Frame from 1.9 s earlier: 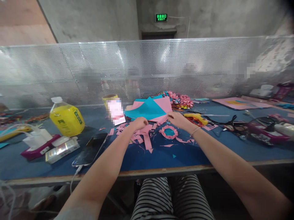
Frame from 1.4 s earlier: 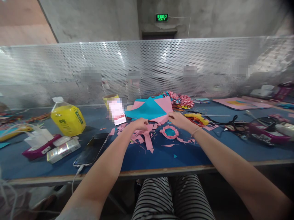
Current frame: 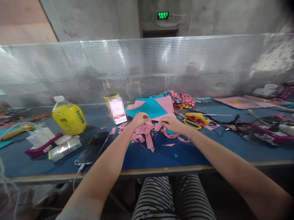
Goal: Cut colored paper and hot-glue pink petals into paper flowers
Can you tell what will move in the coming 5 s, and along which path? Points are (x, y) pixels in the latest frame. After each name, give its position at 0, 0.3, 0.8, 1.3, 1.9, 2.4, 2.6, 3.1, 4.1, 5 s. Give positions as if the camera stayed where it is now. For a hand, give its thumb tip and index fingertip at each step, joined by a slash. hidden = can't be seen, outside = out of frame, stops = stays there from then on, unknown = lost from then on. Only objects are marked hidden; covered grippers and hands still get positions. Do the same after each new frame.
yellow hot glue gun: (197, 116) (197, 116) (197, 116) (197, 116) (197, 116) (197, 116) (196, 115) (195, 114) (175, 104) (175, 105)
small pink paper petal: (153, 120) (152, 119) (153, 119) (158, 120) (161, 119) (158, 116) (158, 114) (158, 114) (159, 117) (159, 117)
left hand: (150, 119)/(150, 120) (149, 116)/(150, 117) (150, 117)/(151, 116) (157, 119)/(157, 118) (161, 122)/(157, 122) (159, 120)/(157, 120) (158, 118)/(156, 120) stops
right hand: (162, 122)/(161, 126) (160, 123)/(155, 122) (161, 125)/(156, 123) (162, 121)/(161, 121) (165, 119)/(164, 120) (190, 114)/(195, 111) (192, 117)/(199, 115) (193, 117)/(197, 117) (175, 109)/(177, 102) (178, 109)/(177, 103)

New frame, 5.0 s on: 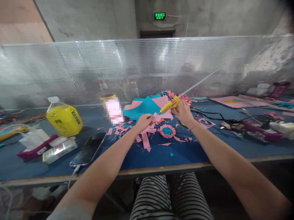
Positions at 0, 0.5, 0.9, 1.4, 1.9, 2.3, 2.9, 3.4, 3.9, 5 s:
yellow hot glue gun: (170, 105) (174, 106) (180, 114) (183, 115) stops
left hand: (155, 117)/(152, 121) (153, 115)/(153, 119) (155, 115)/(153, 117) (158, 115)/(156, 117) (157, 114)/(155, 114) (158, 115)/(155, 114) (157, 116)/(157, 116) stops
right hand: (174, 109)/(174, 103) (173, 111)/(178, 105) (175, 117)/(179, 112) (161, 116)/(159, 116) (160, 116)/(159, 116) (160, 114)/(161, 115) (160, 113)/(162, 114) (160, 113)/(161, 111) (158, 113)/(161, 116) (159, 112)/(161, 114)

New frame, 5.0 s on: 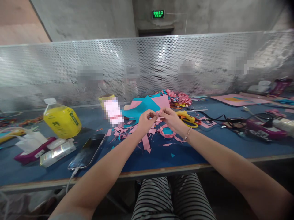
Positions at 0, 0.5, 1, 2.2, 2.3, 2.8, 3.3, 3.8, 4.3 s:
yellow hot glue gun: (184, 114) (184, 114) (182, 113) (169, 104) (169, 104) (170, 104) (190, 114) (192, 114) (192, 114)
right hand: (159, 112)/(161, 114) (158, 117)/(160, 114) (178, 117)/(180, 117) (171, 108)/(174, 105) (171, 109)/(174, 105) (174, 108)/(175, 104) (185, 112)/(190, 108) (158, 115)/(161, 115) (159, 115)/(161, 113)

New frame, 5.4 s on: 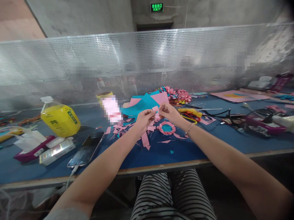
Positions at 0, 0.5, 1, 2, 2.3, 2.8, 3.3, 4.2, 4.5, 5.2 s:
pink paper flower with blue center: (167, 128) (167, 128) (167, 128) (155, 113) (155, 112) (154, 112) (154, 112) (155, 110) (156, 112) (156, 113)
small pink paper petal: (156, 109) (156, 109) (163, 105) (163, 109) (162, 109) (161, 109) (161, 109) hidden hidden hidden
left hand: (158, 112)/(154, 114) (158, 112)/(155, 114) (165, 124)/(160, 122) (155, 112)/(149, 111) (153, 111)/(148, 109) (152, 111)/(147, 110) (151, 111)/(147, 110) (152, 110)/(147, 111) (147, 114)/(149, 112) (146, 114)/(148, 112)
right hand: (158, 112)/(160, 110) (158, 112)/(160, 112) (164, 106)/(167, 107) (167, 109)/(170, 106) (164, 111)/(165, 109) (162, 114)/(164, 110) (162, 115)/(162, 110) (160, 113)/(161, 105) (166, 111)/(164, 106) (165, 115)/(164, 114)

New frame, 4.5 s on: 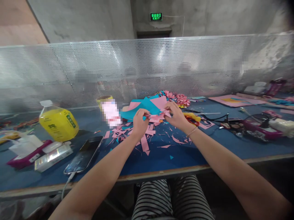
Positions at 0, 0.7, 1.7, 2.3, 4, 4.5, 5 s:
pink paper flower with blue center: (156, 117) (156, 117) (157, 113) (157, 113) (159, 120) (161, 120) (167, 119)
left hand: (147, 118)/(149, 116) (146, 118)/(148, 117) (153, 116)/(148, 113) (152, 115)/(149, 114) (151, 125)/(151, 123) (154, 130)/(156, 129) (155, 129)/(157, 124)
right hand: (166, 115)/(164, 111) (165, 119)/(164, 118) (163, 115)/(165, 108) (164, 115)/(165, 108) (164, 125)/(165, 119) (166, 121)/(165, 116) (171, 120)/(167, 111)

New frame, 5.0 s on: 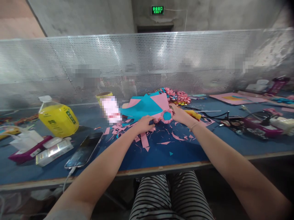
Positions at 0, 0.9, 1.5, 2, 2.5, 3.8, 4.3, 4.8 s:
yellow hot glue gun: (192, 113) (192, 113) (192, 113) (192, 113) (188, 112) (177, 96) (172, 99) (170, 100)
pink paper flower with blue center: (167, 116) (161, 125) (162, 128) stops
small pink paper petal: (152, 122) (143, 111) (135, 106) (130, 105) (137, 107) (147, 108) (151, 109) (152, 110)
left hand: (155, 126)/(157, 121) (141, 112)/(142, 111) (135, 108)/(132, 105) (130, 107)/(126, 104) (137, 107)/(136, 106) (148, 110)/(148, 111) (153, 112)/(151, 113) (153, 113)/(151, 113)
right hand: (171, 117)/(167, 108) (164, 126)/(167, 123) (168, 128)/(167, 123) (167, 117)/(169, 122) (189, 113)/(192, 112) (173, 103)/(177, 100) (169, 106)/(174, 100) (169, 106)/(172, 102)

